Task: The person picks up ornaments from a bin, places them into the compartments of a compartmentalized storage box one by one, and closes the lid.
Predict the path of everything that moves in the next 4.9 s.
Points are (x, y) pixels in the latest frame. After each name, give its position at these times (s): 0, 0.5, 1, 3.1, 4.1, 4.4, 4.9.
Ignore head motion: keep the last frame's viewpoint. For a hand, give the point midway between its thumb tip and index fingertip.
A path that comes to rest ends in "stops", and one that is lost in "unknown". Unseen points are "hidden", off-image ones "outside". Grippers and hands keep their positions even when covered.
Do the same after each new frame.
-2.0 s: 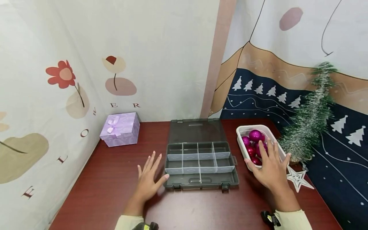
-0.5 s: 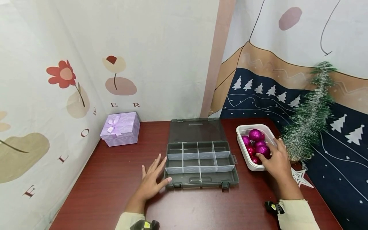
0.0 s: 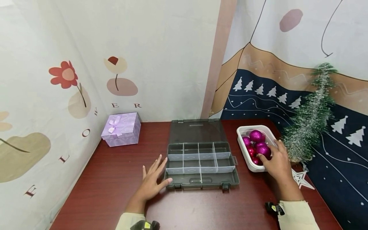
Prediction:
magenta glitter ball ornament: (263, 151) (263, 149) (261, 146) (236, 142) (218, 141) (211, 140) (200, 139)
right hand: (261, 150) (260, 148) (258, 143) (231, 142) (211, 141) (204, 141) (193, 139)

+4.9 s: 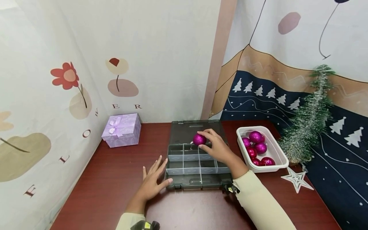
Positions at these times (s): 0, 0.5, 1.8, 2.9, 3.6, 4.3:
magenta glitter ball ornament: (200, 140) (192, 139) (179, 143) (177, 149) (175, 151) (174, 151)
right hand: (193, 140) (186, 139) (173, 142) (170, 147) (170, 150) (172, 145)

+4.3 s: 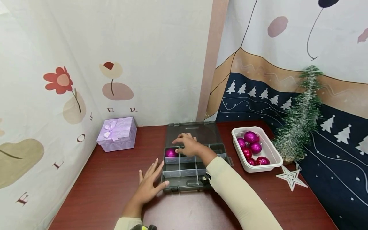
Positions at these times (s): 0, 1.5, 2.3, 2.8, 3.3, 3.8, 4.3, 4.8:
right hand: (169, 147) (204, 140) (229, 137) (238, 137) (243, 134) stops

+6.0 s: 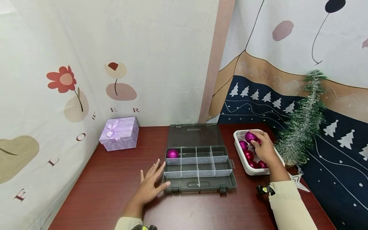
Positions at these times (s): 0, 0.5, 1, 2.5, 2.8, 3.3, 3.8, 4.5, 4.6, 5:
magenta glitter ball ornament: (251, 137) (249, 137) (245, 136) (221, 135) (217, 136) (209, 136) (204, 137) (195, 140) (193, 141) (191, 147)
right hand: (247, 136) (244, 137) (240, 136) (218, 135) (213, 135) (206, 136) (200, 137) (191, 139) (189, 140) (186, 145)

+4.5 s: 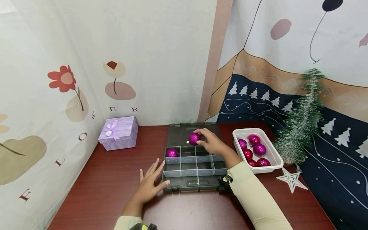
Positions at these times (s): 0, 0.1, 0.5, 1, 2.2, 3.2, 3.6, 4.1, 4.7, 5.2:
magenta glitter ball ornament: (194, 139) (193, 140) (190, 146) (188, 149) (187, 152) stops
right hand: (190, 138) (189, 139) (185, 144) (183, 147) (183, 150) (192, 143) (196, 142) (207, 144) (221, 144) (235, 142)

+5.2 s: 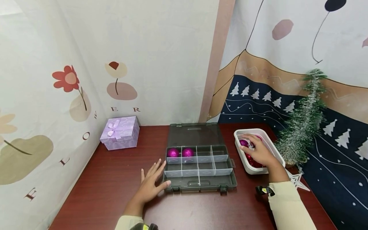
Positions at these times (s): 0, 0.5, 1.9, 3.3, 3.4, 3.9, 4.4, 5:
magenta glitter ball ornament: (244, 144) (244, 144) (243, 143) (244, 144) (244, 144) (246, 141) (248, 138) (245, 134)
right hand: (236, 142) (241, 141) (239, 143) (239, 144) (239, 144) (242, 139) (245, 136) (242, 134)

